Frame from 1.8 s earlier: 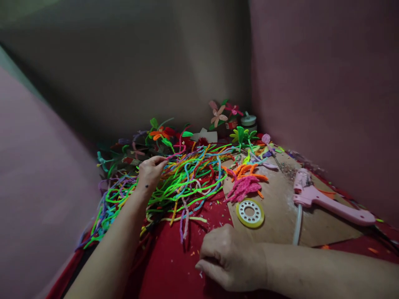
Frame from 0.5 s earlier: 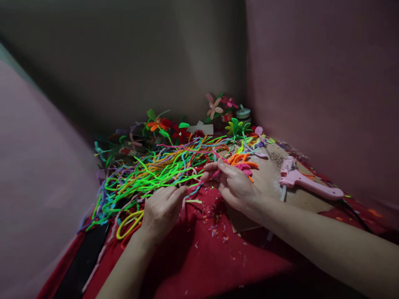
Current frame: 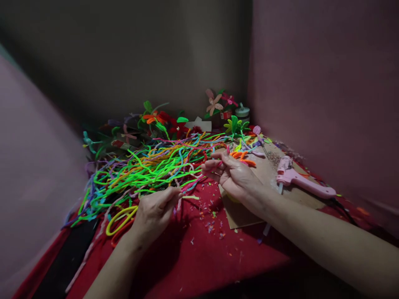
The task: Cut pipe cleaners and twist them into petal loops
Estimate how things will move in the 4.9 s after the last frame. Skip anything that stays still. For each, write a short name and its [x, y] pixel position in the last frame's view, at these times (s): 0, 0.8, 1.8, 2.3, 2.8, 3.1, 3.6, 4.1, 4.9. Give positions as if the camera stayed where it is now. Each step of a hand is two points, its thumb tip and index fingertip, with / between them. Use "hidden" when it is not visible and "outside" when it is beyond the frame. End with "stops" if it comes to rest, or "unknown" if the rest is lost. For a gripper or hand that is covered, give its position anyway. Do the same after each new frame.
hot pink pipe cleaner: [209, 169] [215, 165] [218, 167] [225, 171] [236, 183] [239, 185] [235, 182] stops
red and yellow handled scissors: [130, 218] [130, 218] [130, 218] [130, 218] [130, 218] [130, 218] [136, 213] [127, 217] [178, 185]
left hand: [179, 196]/[181, 198] [179, 194]/[181, 197] [183, 193]/[185, 200] [190, 196]/[191, 201] [191, 196]/[193, 200] [190, 198]/[191, 207] [150, 198]/[152, 197] [128, 227]/[122, 225] [195, 200]/[184, 184]
right hand: [223, 151]/[217, 154] [209, 164]/[205, 167] [202, 175]/[201, 172] [199, 181]/[200, 185] [197, 189]/[197, 193] [197, 191]/[197, 193] [198, 191]/[199, 194] [199, 190]/[200, 191] [197, 192]/[196, 192]

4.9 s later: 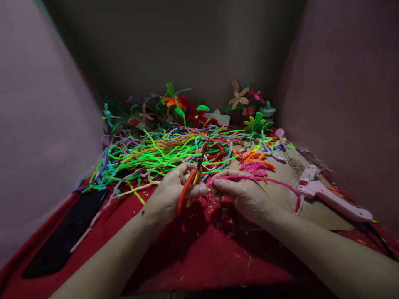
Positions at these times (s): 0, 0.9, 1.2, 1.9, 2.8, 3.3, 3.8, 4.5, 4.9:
hot pink pipe cleaner: [257, 178] [264, 173] [268, 168] [273, 168] [277, 171] [277, 174] [269, 171] [226, 167] [226, 166]
red and yellow handled scissors: [196, 171] [196, 175] [194, 181] [200, 187] [201, 188] [201, 189] [190, 178] [201, 186] [194, 183]
left hand: [212, 190]/[200, 172] [212, 185]/[207, 172] [199, 191]/[197, 182] [191, 193]/[198, 182] [191, 194]/[202, 183] [192, 197]/[206, 183] [201, 189]/[201, 181] [213, 197]/[208, 178] [213, 191]/[206, 174]
right hand: [214, 182]/[213, 182] [214, 184]/[213, 187] [223, 172]/[221, 176] [225, 169]/[224, 169] [224, 169]/[222, 170] [223, 172]/[216, 175] [220, 173]/[217, 178] [210, 190]/[213, 195] [212, 186]/[213, 192]

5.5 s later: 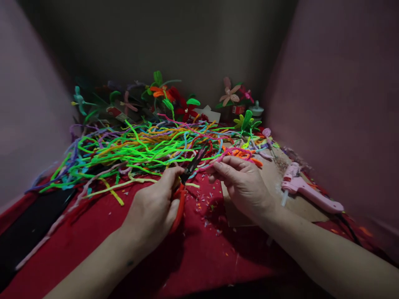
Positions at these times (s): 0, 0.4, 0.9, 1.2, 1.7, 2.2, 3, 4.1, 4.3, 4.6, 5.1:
hot pink pipe cleaner: [223, 154] [230, 150] [227, 151] [226, 151] [226, 150] [229, 148] [227, 156] [230, 162] [227, 163] [239, 155] [241, 157]
red and yellow handled scissors: [184, 179] [188, 184] [188, 185] [188, 185] [188, 184] [188, 183] [182, 171] [183, 175] [182, 174] [175, 177] [189, 185]
left hand: [178, 193]/[184, 172] [179, 192]/[186, 180] [180, 192]/[186, 180] [179, 193]/[186, 180] [177, 194]/[185, 179] [178, 192]/[185, 180] [202, 189]/[194, 171] [195, 192]/[192, 192] [195, 189]/[186, 201] [183, 188]/[180, 172] [182, 194]/[187, 182]
right hand: [215, 164]/[213, 168] [217, 161]/[216, 165] [216, 162]/[214, 167] [215, 162]/[215, 167] [215, 163]/[214, 167] [216, 163]/[216, 167] [204, 182]/[209, 184] [209, 173]/[205, 178] [209, 171]/[209, 178] [218, 159]/[216, 166] [219, 158]/[216, 166]

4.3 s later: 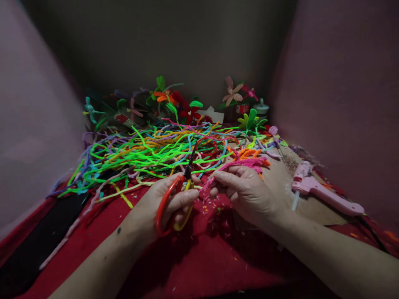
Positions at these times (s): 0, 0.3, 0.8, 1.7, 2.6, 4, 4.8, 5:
hot pink pipe cleaner: [232, 164] [243, 156] [246, 158] [245, 158] [242, 159] stops
red and yellow handled scissors: [187, 177] [181, 180] [194, 187] stops
left hand: [201, 192]/[192, 204] [188, 191]/[185, 175] [188, 196]/[193, 184] [186, 198]/[193, 186] [187, 198]/[193, 181] [183, 195]/[188, 186] stops
right hand: [213, 173]/[214, 181] [222, 161]/[220, 168] [223, 160]/[220, 168] [221, 161]/[218, 169] [220, 164]/[218, 170] stops

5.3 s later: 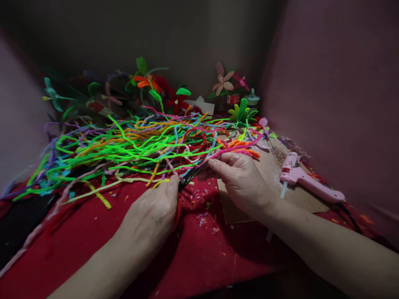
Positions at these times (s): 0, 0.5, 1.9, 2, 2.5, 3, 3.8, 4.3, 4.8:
hot pink pipe cleaner: [228, 149] [228, 151] [214, 160] [214, 163] [211, 163] [213, 161] [222, 156] stops
red and yellow handled scissors: [182, 183] [183, 184] [169, 175] [169, 175] [166, 175] [163, 176] [179, 180] stops
left hand: [169, 197]/[178, 182] [171, 198]/[181, 186] [194, 191]/[185, 175] [195, 192]/[185, 175] [190, 193]/[185, 173] [181, 186]/[175, 168] [170, 187]/[174, 170] [168, 187]/[173, 169] [168, 188]/[175, 173]
right hand: [205, 159]/[200, 166] [202, 160]/[201, 168] [194, 180]/[195, 185] [191, 185]/[195, 190] [193, 191]/[197, 198] [197, 176]/[199, 183] [211, 167]/[208, 167] [211, 170]/[216, 176] [211, 169]/[215, 175]

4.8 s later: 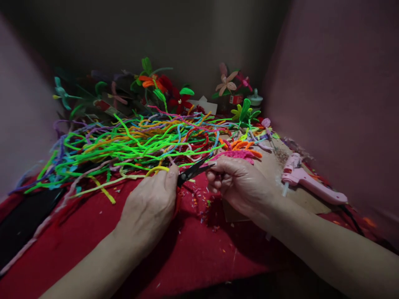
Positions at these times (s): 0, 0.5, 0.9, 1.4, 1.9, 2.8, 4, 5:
hot pink pipe cleaner: [221, 154] [221, 154] [215, 158] [214, 159] [245, 166] [232, 163] [215, 165] [228, 151]
red and yellow handled scissors: [181, 179] [183, 179] [153, 164] [169, 176] [172, 176] [176, 180] [173, 177] [182, 179]
left hand: [171, 185]/[177, 171] [172, 189]/[178, 177] [182, 177]/[169, 157] [194, 190]/[185, 169] [195, 187]/[187, 170] [199, 190]/[188, 172] [195, 188]/[186, 171] [171, 188]/[178, 171]
right hand: [213, 167]/[216, 172] [211, 165]/[213, 170] [203, 173]/[210, 178] [195, 184]/[202, 188] [191, 184]/[193, 187] [193, 182]/[192, 184] [193, 183]/[195, 189] [208, 162]/[203, 164]

